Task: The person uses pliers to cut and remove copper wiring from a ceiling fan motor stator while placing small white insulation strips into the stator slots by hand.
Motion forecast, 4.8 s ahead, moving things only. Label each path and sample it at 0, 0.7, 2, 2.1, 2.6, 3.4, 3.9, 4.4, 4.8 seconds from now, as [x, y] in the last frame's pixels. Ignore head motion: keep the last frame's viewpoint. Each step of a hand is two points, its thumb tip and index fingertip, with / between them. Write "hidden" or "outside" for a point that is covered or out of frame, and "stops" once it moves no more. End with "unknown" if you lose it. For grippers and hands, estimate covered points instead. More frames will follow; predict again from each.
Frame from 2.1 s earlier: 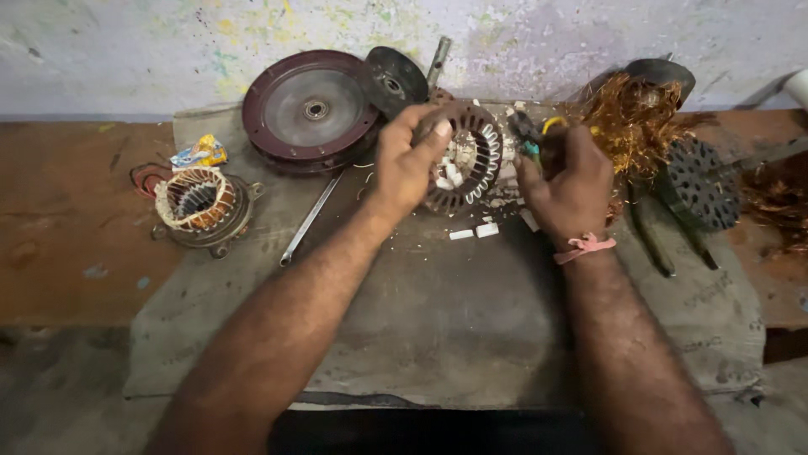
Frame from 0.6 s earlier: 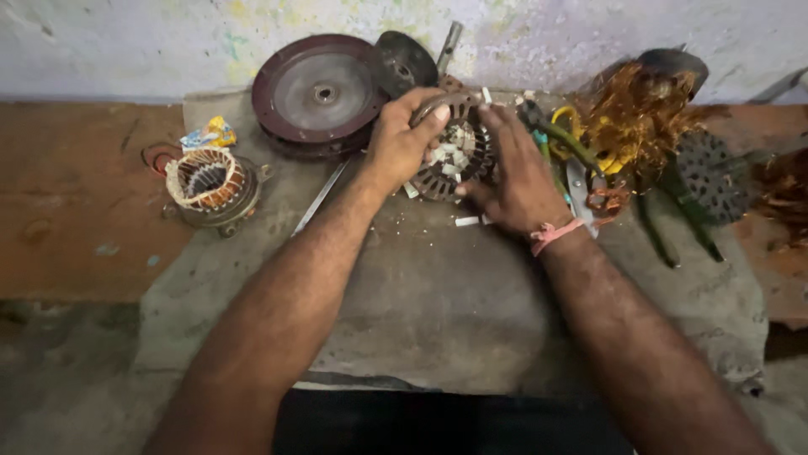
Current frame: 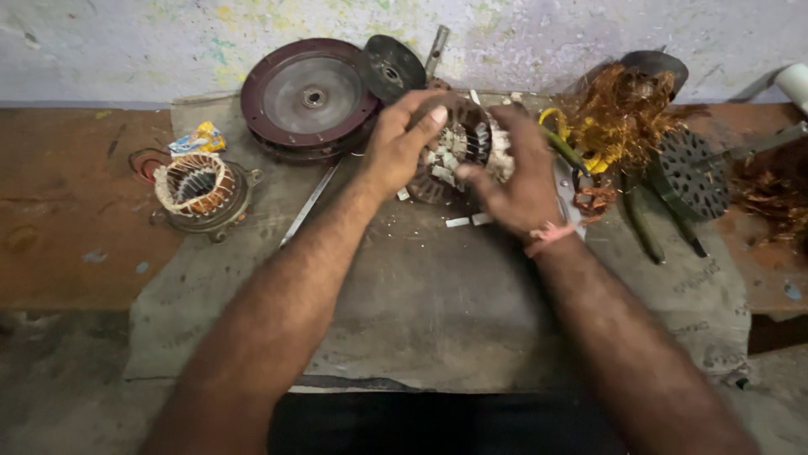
slotted metal stator ring: [451, 149] [465, 151] [468, 154] [469, 156] [481, 155] [450, 146] stops
green-handled pliers: [555, 144] [555, 144] [555, 144] [555, 144] [555, 144] [534, 135] [539, 142] stops
left hand: [443, 115]/[450, 99] [459, 123]/[466, 102] [465, 135]/[473, 103] [466, 138]/[476, 103] [479, 149]/[486, 109] [447, 122]/[452, 107] [446, 117]/[449, 112] stops
right hand: [464, 168]/[490, 113] [460, 187]/[464, 182] [471, 191]/[450, 169] [471, 195]/[450, 169] [468, 196]/[450, 180] [539, 145]/[544, 138] [458, 201]/[481, 107] [458, 194]/[479, 107] [458, 191]/[485, 105]

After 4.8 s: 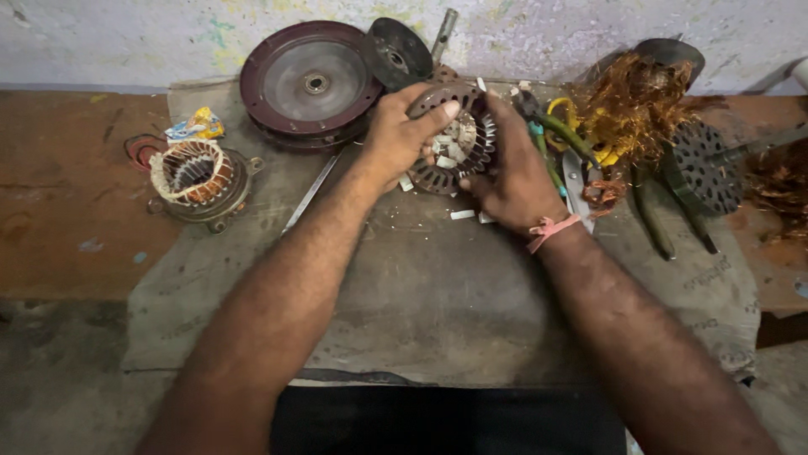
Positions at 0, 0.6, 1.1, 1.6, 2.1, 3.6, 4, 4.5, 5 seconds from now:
slotted metal stator ring: [452, 138] [448, 135] [448, 138] [450, 138] [460, 138] [484, 140] [485, 141] [464, 136] [459, 132]
left hand: [455, 108]/[457, 101] [452, 106]/[451, 95] [451, 111]/[450, 98] [452, 109]/[446, 98] [458, 111]/[461, 100] [487, 138]/[498, 97] [492, 141]/[498, 96] [454, 114]/[455, 99] [455, 117]/[450, 87]
right hand: [464, 182]/[494, 92] [465, 177]/[488, 103] [463, 178]/[465, 129] [462, 170]/[464, 158] [481, 150]/[487, 141] [471, 177]/[472, 170] [473, 174]/[475, 170] [545, 114]/[555, 122] [481, 177]/[521, 88]

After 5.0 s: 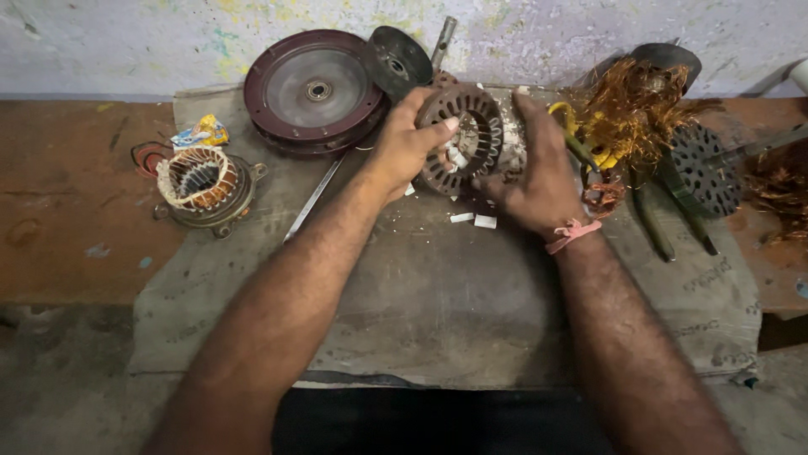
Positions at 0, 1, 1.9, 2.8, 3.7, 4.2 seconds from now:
right hand: [481, 183]/[520, 96] [461, 193]/[504, 103] [459, 190]/[505, 103] [465, 197]/[496, 102] [460, 191]/[495, 102] [464, 184]/[510, 101]

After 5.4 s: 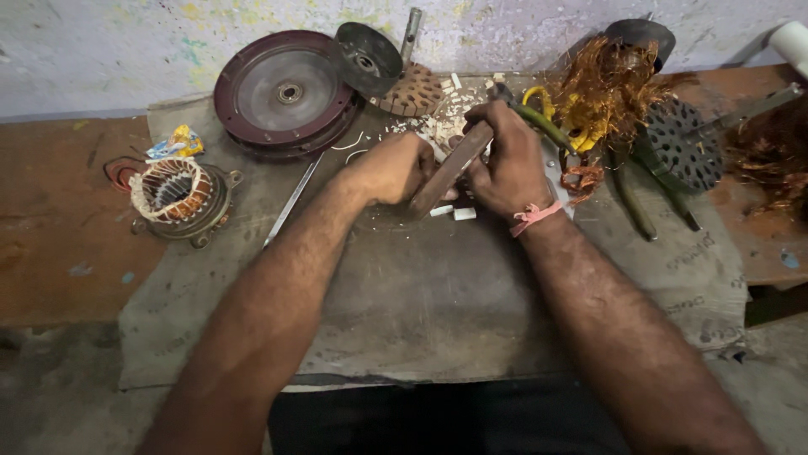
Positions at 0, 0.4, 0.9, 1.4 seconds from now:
left hand: [436, 190]/[423, 179] [458, 208]/[435, 192] [458, 204]/[441, 192] [455, 203]/[442, 186]

